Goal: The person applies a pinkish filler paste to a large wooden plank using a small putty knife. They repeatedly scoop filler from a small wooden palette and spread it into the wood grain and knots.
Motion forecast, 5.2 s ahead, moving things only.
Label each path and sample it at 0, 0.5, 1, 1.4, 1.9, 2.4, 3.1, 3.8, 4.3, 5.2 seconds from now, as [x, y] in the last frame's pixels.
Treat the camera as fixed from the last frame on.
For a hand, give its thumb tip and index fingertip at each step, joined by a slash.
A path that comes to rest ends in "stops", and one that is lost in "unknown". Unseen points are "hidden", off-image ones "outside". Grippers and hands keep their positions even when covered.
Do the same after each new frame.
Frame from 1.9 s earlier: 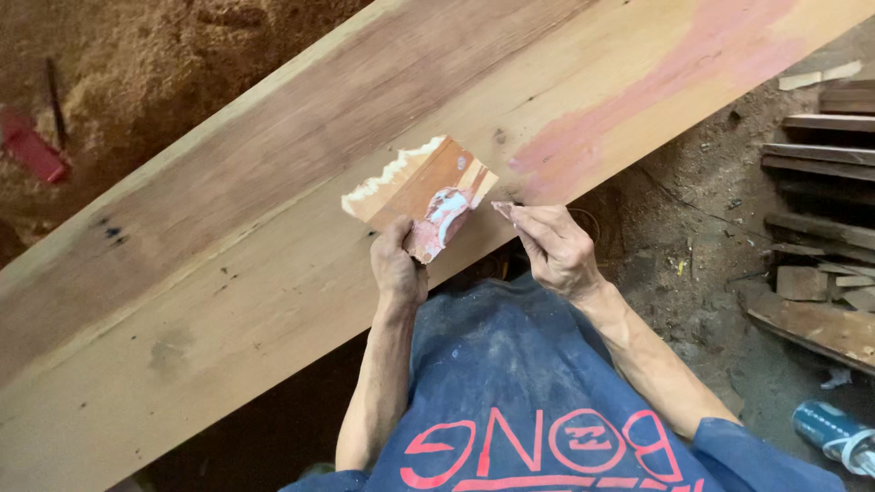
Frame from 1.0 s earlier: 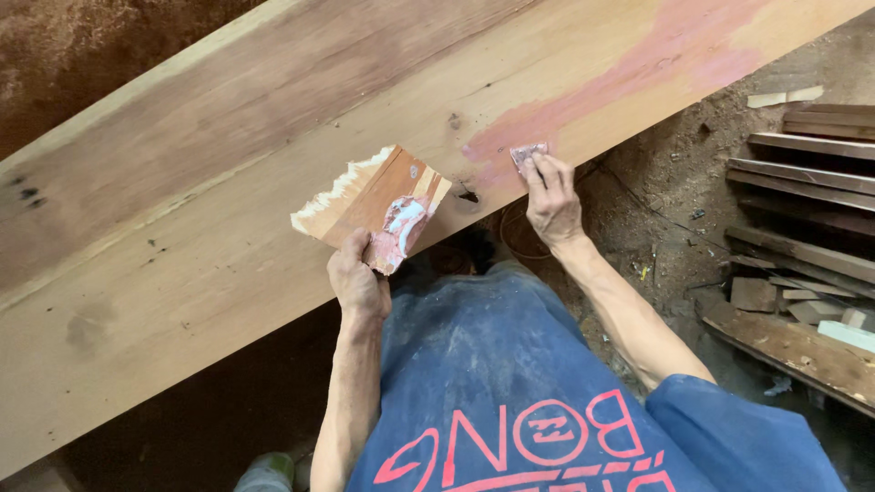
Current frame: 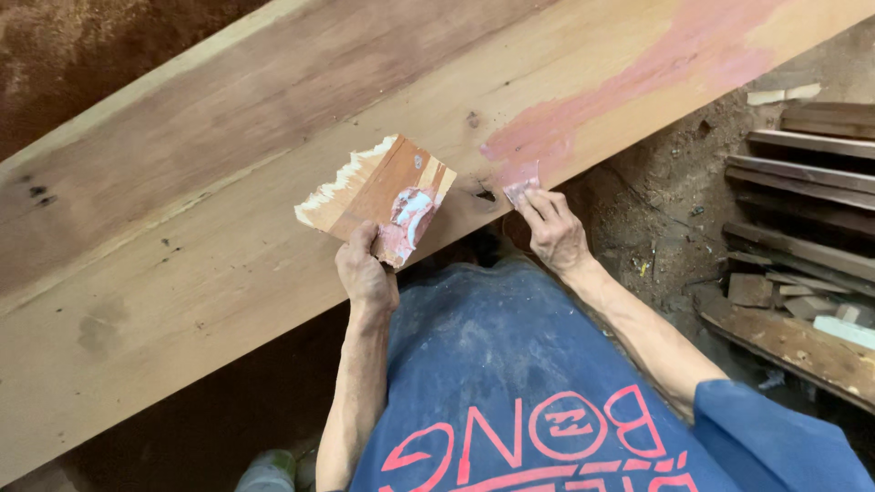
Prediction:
broken wooden palette with filler: [381, 198] [397, 211] [518, 191] [528, 203] [399, 213] [360, 216] [353, 215] [325, 217] [290, 240] [289, 240]
small putty scraper: [522, 191] [530, 190] [591, 209] [585, 230] [502, 224] [506, 169] [522, 165] [482, 203] [439, 161] [474, 114]
left hand: [367, 225]/[381, 224] [387, 236]/[402, 232] [500, 211]/[514, 220] [502, 218]/[512, 227] [377, 228]/[384, 240] [336, 241]/[348, 245] [330, 238]/[339, 251] [310, 245]/[323, 248] [281, 272]/[297, 259] [282, 273]/[296, 266]
right hand: [533, 207]/[523, 192] [540, 201]/[529, 186] [613, 211]/[605, 211] [609, 231]/[601, 232] [531, 219]/[513, 219] [509, 215]/[507, 195] [525, 181]/[524, 170] [497, 220]/[490, 207] [452, 198]/[448, 185] [492, 125]/[482, 112]

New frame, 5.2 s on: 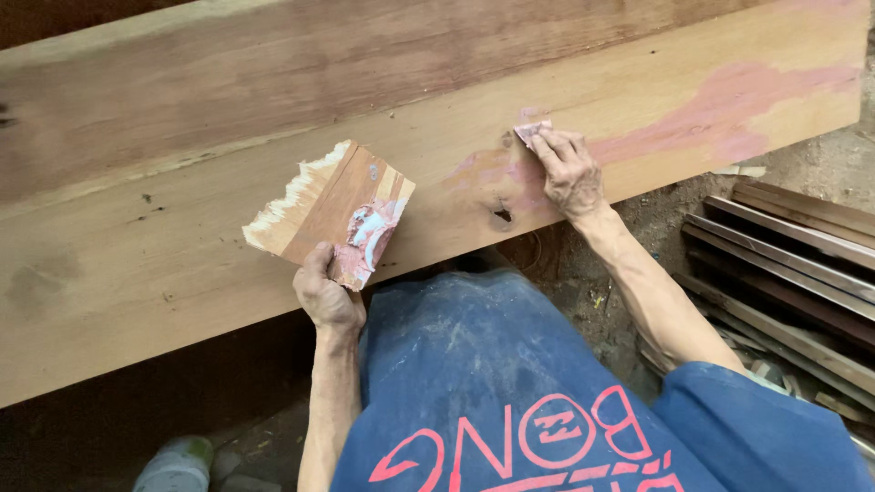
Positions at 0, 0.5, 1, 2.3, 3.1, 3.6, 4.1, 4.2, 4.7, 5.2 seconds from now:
broken wooden palette with filler: [336, 213] [452, 188] [476, 188] [479, 155] [573, 143] [613, 140] [607, 157] [592, 156] [530, 164] [501, 169]
small putty scraper: [532, 134] [602, 130] [671, 113] [615, 147] [625, 139] [759, 100] [747, 95] [722, 92] [653, 130] [622, 130]
left hand: [322, 246]/[337, 241] [435, 216]/[448, 221] [461, 218]/[475, 217] [459, 182]/[472, 190] [554, 170]/[567, 173] [592, 161]/[601, 175] [591, 180]/[603, 182] [578, 182]/[589, 182] [517, 191]/[528, 195] [488, 200]/[499, 193]
right hand: [547, 149]/[540, 134] [617, 155]/[608, 136] [677, 122]/[669, 130] [624, 166]/[619, 148] [627, 150]/[628, 142] [760, 126]/[763, 104] [741, 107]/[741, 107] [720, 109]/[721, 104] [663, 151]/[652, 128] [637, 153]/[628, 133]

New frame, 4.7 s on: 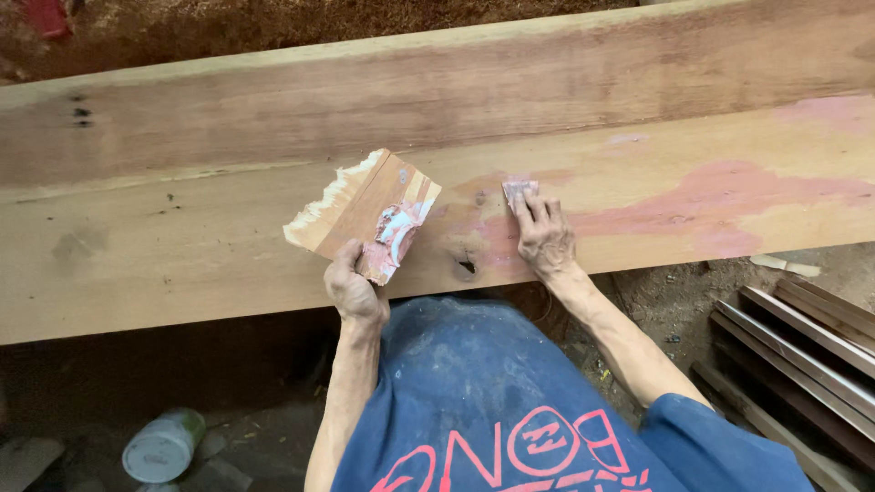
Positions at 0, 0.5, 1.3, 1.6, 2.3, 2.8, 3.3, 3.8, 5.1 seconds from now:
broken wooden palette with filler: [368, 215] [340, 217] [226, 187] [247, 192] [263, 185] [266, 181] [284, 192] [290, 193] [245, 199]
small putty scraper: [520, 193] [491, 190] [406, 188] [453, 207] [383, 218] [388, 219] [431, 179] [320, 214] [286, 221]
left hand: [350, 239]/[363, 244] [321, 244]/[338, 239] [200, 209]/[215, 211] [219, 212]/[234, 215] [233, 204]/[242, 214] [238, 200]/[242, 212] [259, 214]/[271, 223] [279, 209]/[295, 218] [221, 215]/[235, 228]
right hand: [530, 215]/[518, 191] [504, 214]/[498, 193] [413, 201]/[414, 185] [430, 246]/[444, 220] [378, 236]/[394, 224] [375, 241]/[391, 225] [431, 199]/[440, 171] [334, 235]/[319, 213] [329, 229]/[287, 225]

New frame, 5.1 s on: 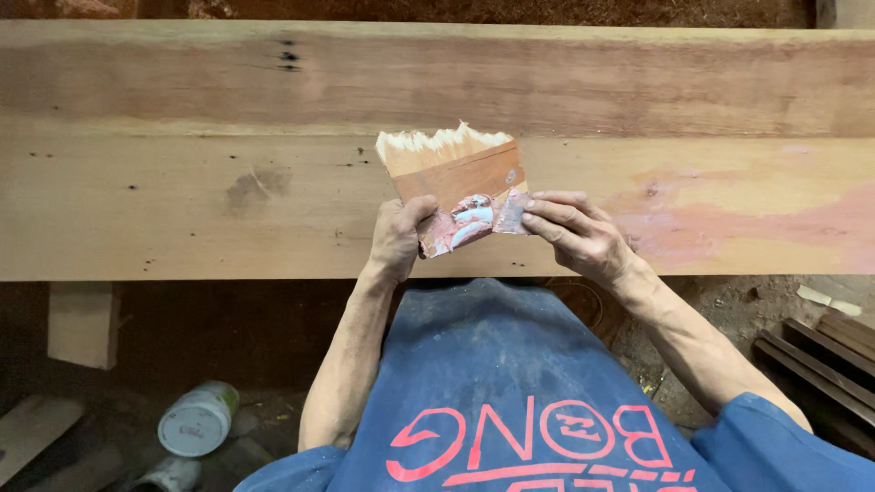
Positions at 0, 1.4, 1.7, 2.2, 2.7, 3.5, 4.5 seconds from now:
broken wooden palette with filler: [455, 184] [457, 171] [452, 170] [459, 175] [464, 174] [416, 171] [375, 170]
small putty scraper: [513, 212] [605, 141] [600, 134] [577, 153] [631, 146] [562, 141] [526, 208]
left hand: [430, 198]/[438, 213] [429, 187]/[439, 195] [425, 188]/[436, 193] [433, 193]/[447, 194] [438, 195]/[451, 199] [386, 195]/[399, 193] [348, 189]/[361, 197]
right hand: [552, 224]/[523, 217] [609, 170]/[603, 147] [618, 155]/[607, 136] [591, 163]/[580, 144] [641, 168]/[637, 149] [557, 155]/[556, 155] [545, 223]/[540, 206]

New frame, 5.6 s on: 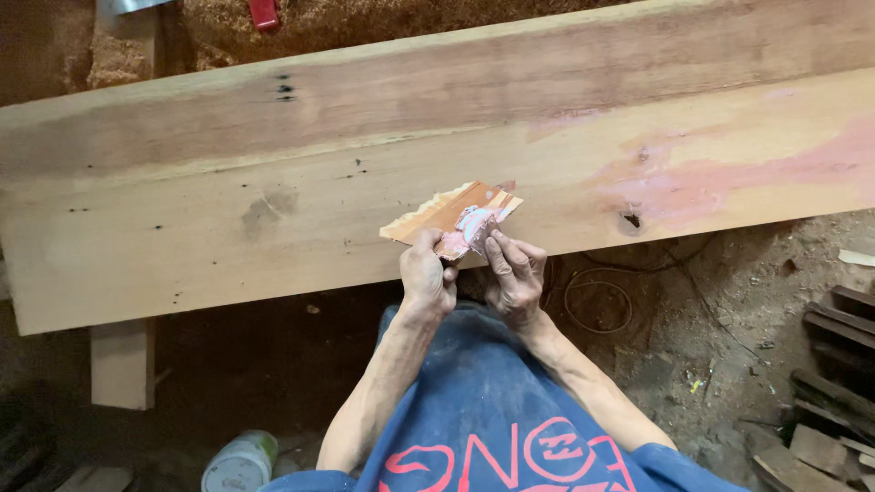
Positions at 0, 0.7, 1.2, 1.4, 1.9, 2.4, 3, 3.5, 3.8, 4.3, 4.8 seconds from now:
broken wooden palette with filler: [454, 217] [436, 184] [429, 202] [410, 208] [359, 203] [358, 201] [352, 197] [338, 202] [323, 205] [308, 199] [318, 215]
small putty scraper: [484, 235] [494, 237] [464, 246] [456, 248] [502, 228] [527, 218] [504, 226] [475, 175] [477, 187] [438, 195] [343, 236]
left hand: [433, 228]/[446, 234] [413, 197]/[417, 220] [407, 210]/[412, 227] [390, 213]/[391, 236] [339, 213]/[344, 227] [335, 214]/[341, 227] [328, 211]/[333, 224] [317, 217]/[324, 231] [303, 221]/[312, 233] [296, 219]/[308, 227] [302, 231]/[315, 239]
right hand: [488, 257]/[489, 237] [524, 257]/[502, 237] [482, 263]/[466, 243] [482, 264]/[464, 245] [506, 244]/[504, 227] [527, 236]/[526, 229] [506, 239]/[499, 222] [486, 195]/[485, 175] [480, 207]/[476, 189] [445, 202]/[444, 199] [368, 240]/[346, 236]

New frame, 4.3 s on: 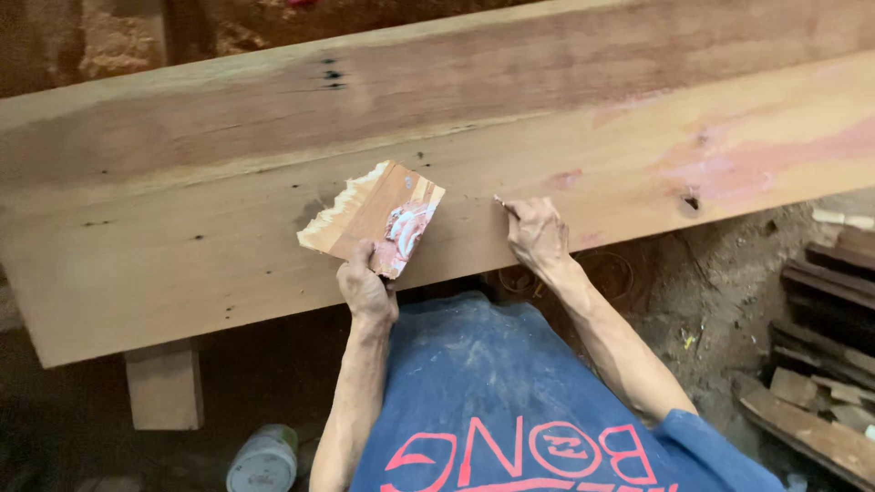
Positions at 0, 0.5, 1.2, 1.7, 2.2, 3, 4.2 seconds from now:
broken wooden palette with filler: [376, 217] [392, 236] [313, 251] [247, 217] [237, 225] [267, 234] [214, 257]
small putty scraper: [502, 202] [440, 263] [424, 188] [422, 186] [409, 152] [399, 186] [351, 193]
left hand: [364, 240]/[378, 248] [375, 254]/[390, 261] [298, 272]/[313, 278] [228, 237]/[243, 245] [219, 249]/[234, 245] [251, 262]/[268, 253] [207, 286]/[221, 279]
right hand: [512, 211]/[508, 207] [464, 264]/[448, 264] [439, 201]/[430, 184] [424, 211]/[420, 188] [423, 167]/[417, 156] [419, 211]/[400, 194] [366, 217]/[344, 199]

